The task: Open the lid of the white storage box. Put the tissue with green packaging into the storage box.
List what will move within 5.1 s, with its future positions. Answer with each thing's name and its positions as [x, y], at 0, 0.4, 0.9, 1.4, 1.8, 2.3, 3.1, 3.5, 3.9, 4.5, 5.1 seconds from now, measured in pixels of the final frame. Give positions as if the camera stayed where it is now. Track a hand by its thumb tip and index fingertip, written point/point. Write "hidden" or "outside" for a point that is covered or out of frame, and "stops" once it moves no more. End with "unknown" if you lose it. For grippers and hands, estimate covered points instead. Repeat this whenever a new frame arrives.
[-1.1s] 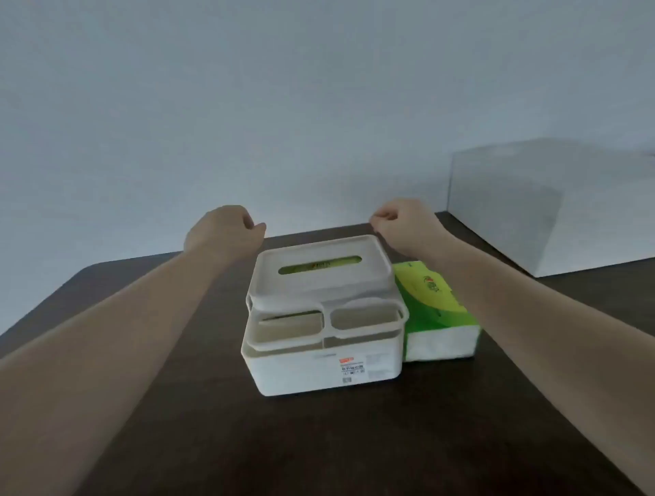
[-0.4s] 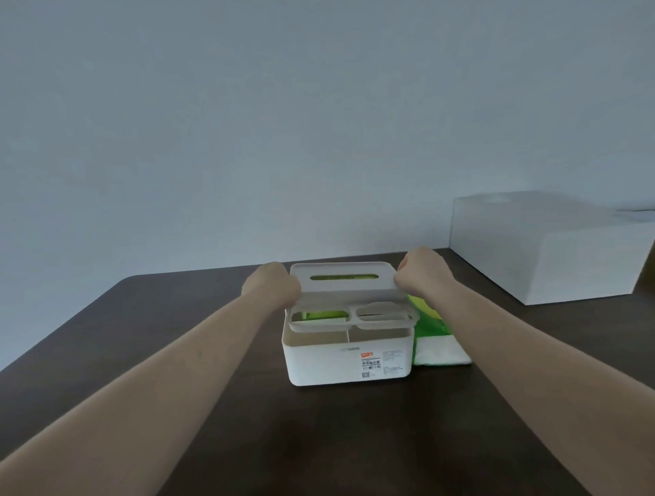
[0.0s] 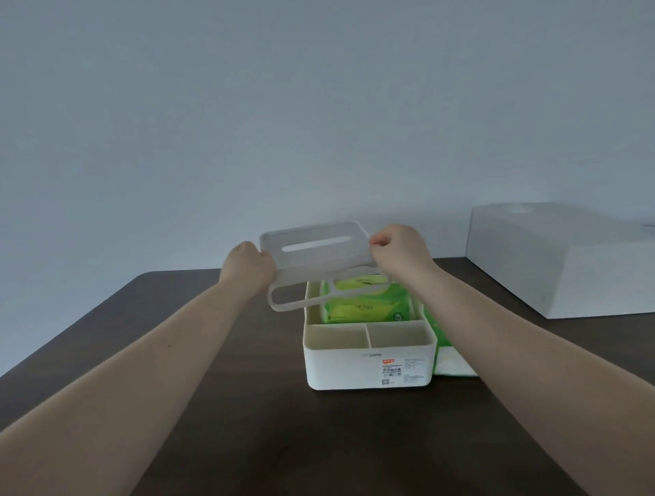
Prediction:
white slotted lid: [321, 262] [241, 297] [229, 341] [258, 337] [258, 337] [258, 337] [258, 337] [258, 337] [258, 337] [237, 352] [267, 279]
flat green tissue pack: [365, 302] [365, 302] [365, 302] [365, 302] [366, 299] [341, 249] [310, 279] [299, 286] stops
full green tissue pack: [448, 348] [448, 348] [448, 348] [448, 348] [448, 348] [457, 334] [379, 267] [356, 290] [360, 307] [351, 321] [372, 327]
left hand: [256, 254]/[258, 273] [178, 310]/[178, 321] [167, 347]/[162, 357] [272, 281]/[270, 292] [336, 285]/[320, 299] [300, 243]/[299, 254] [271, 276]/[276, 288] [259, 288]/[262, 294] [229, 326]/[236, 325] [174, 381]/[181, 389] [197, 301]/[190, 326]
right hand: [381, 247]/[371, 244] [291, 271]/[285, 285] [268, 305]/[268, 314] [377, 262]/[373, 276] [439, 301]/[437, 295] [420, 331]/[439, 293] [382, 290]/[357, 238] [369, 307]/[329, 269] [362, 300]/[350, 274] [357, 299]/[347, 294] [339, 268]/[345, 292]

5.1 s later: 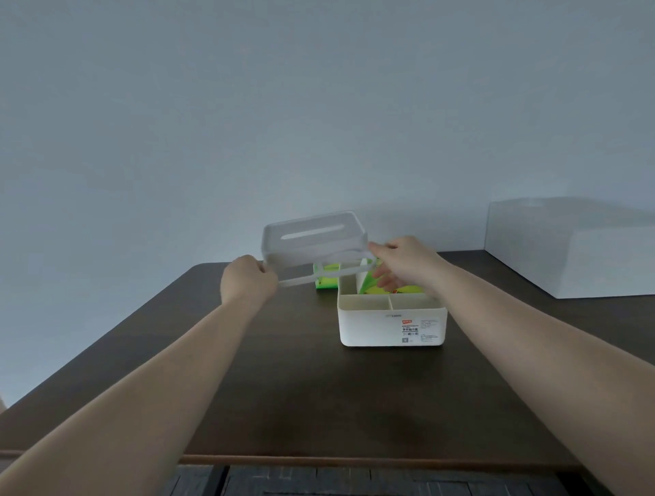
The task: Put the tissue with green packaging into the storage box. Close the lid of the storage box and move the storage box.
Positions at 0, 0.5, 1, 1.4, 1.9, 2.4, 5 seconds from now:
white slotted lid: [316, 246] [392, 260] [389, 277] [390, 276] [388, 278] [386, 279] [471, 230]
white storage box: [391, 311] [391, 311] [391, 311] [391, 311] [391, 311] [389, 324] [471, 260]
full green tissue pack: [387, 280] [387, 280] [387, 280] [387, 280] [387, 280] [387, 260] [476, 214]
left hand: [259, 269]/[258, 284] [334, 274]/[328, 279] [337, 280]/[336, 297] [341, 272]/[332, 291] [343, 276]/[335, 257] [346, 270]/[347, 272] [440, 244]/[440, 251]
right hand: [369, 243]/[373, 265] [446, 276]/[444, 284] [426, 267]/[438, 286] [434, 264]/[443, 277] [433, 268]/[432, 257] [425, 267]/[421, 261] [517, 244]/[509, 254]

